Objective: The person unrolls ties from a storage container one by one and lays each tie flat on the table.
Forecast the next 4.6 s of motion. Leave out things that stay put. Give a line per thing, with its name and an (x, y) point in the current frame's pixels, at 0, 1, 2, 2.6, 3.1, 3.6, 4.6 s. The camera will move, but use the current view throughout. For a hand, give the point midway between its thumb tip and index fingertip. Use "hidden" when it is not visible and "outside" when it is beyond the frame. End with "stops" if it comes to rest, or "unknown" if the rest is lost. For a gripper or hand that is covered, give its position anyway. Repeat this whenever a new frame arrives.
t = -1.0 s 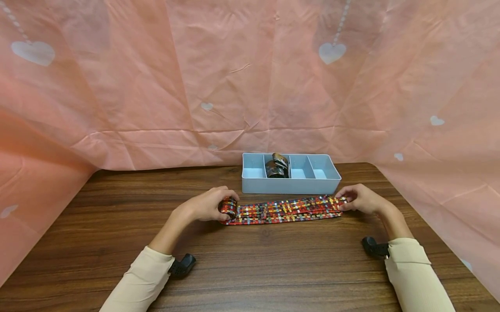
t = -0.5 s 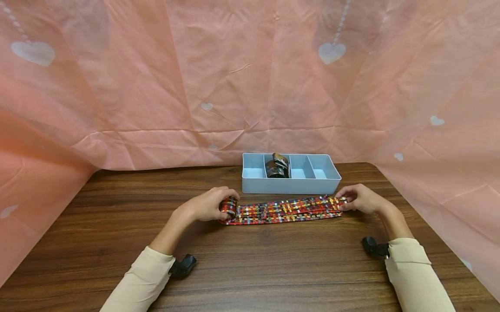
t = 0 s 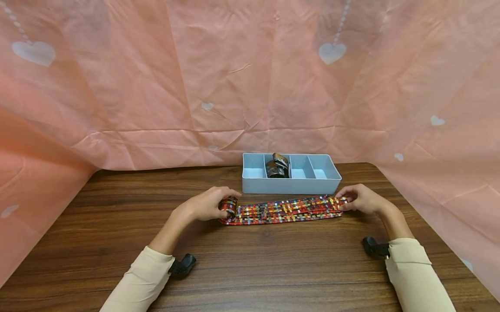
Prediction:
left hand: (238, 205) (233, 205) (233, 211) (231, 209) (230, 207) (228, 206) (224, 204)

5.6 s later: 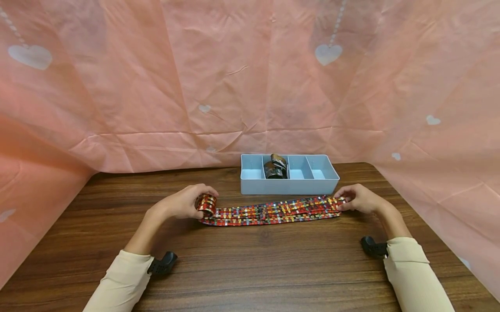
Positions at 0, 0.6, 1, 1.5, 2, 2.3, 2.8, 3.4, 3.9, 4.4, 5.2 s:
left hand: (213, 205) (207, 209) (207, 211) (211, 213) (209, 209) (207, 208) (201, 208) (196, 205) (188, 209) stops

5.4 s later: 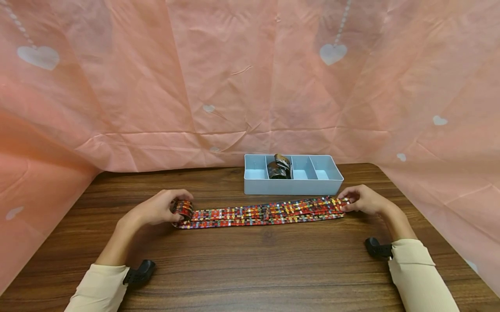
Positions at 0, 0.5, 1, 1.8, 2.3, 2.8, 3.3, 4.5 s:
red multicolored patterned tie: (259, 215) (258, 215) (256, 215) (253, 216) (252, 216) (251, 216) (249, 216) (243, 216)
left hand: (192, 209) (189, 207) (182, 205) (173, 208) (171, 211) (175, 212) (171, 207) (154, 205)

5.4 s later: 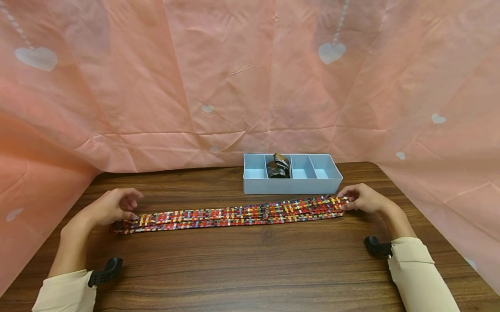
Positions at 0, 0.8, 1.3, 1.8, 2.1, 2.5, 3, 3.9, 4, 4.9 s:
left hand: (144, 209) (171, 197) (177, 197) (185, 195) (192, 194) (200, 194) (210, 192) (240, 187) (243, 187) (254, 184)
right hand: (343, 204) (344, 203) (350, 197) (348, 193) (347, 190) stops

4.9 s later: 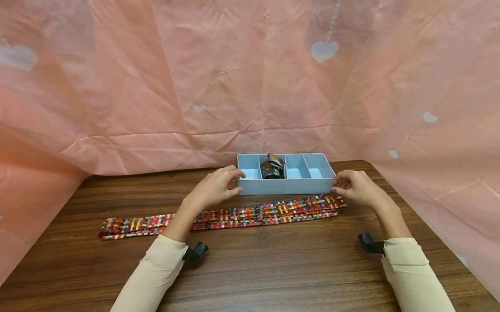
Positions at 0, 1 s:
left hand: (248, 184) (258, 180)
right hand: (337, 189) (323, 180)

